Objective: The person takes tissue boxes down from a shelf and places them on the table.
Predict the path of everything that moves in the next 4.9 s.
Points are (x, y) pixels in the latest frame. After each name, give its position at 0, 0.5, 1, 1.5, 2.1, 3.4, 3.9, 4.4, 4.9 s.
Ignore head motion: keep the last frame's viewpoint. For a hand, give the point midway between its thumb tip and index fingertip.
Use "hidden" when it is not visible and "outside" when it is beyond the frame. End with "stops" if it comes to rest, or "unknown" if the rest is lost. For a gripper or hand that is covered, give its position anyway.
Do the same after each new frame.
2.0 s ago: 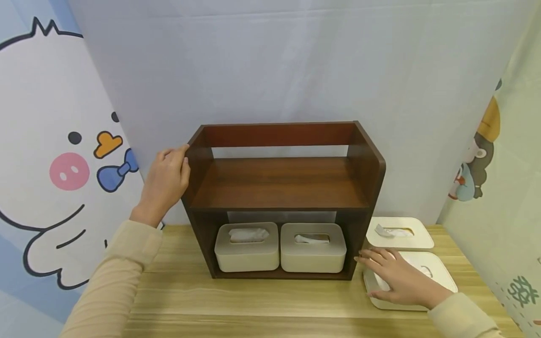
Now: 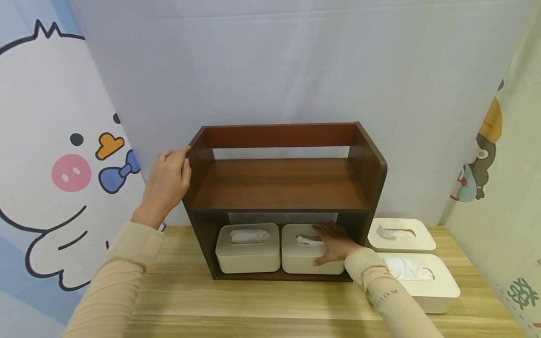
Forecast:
cream tissue box: (314, 249) (314, 249) (314, 249) (314, 249) (313, 252) (318, 294) (321, 305) stops
right hand: (308, 240) (307, 241) (307, 241) (306, 242) (307, 245) (311, 285) (314, 297) (313, 299) (308, 291)

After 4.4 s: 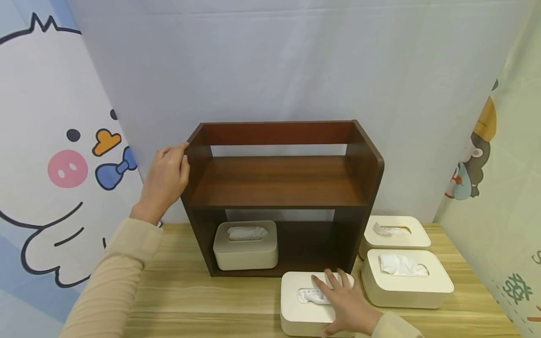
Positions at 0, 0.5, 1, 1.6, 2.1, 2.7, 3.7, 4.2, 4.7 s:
right hand: (311, 295) (306, 287) (284, 269) (263, 246) (256, 234) (253, 234) (250, 239) (249, 240) (248, 244)

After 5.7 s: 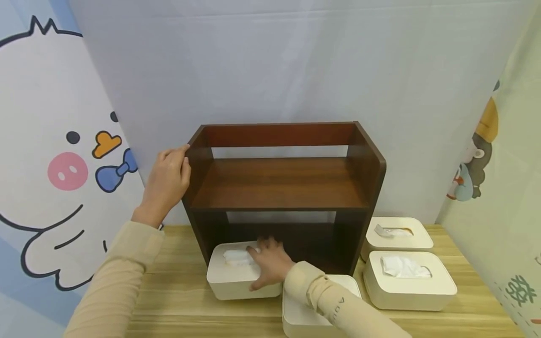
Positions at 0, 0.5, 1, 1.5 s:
cream tissue box: (244, 270) (238, 290) (229, 303) (226, 306)
right hand: (247, 262) (240, 280) (233, 293) (229, 298)

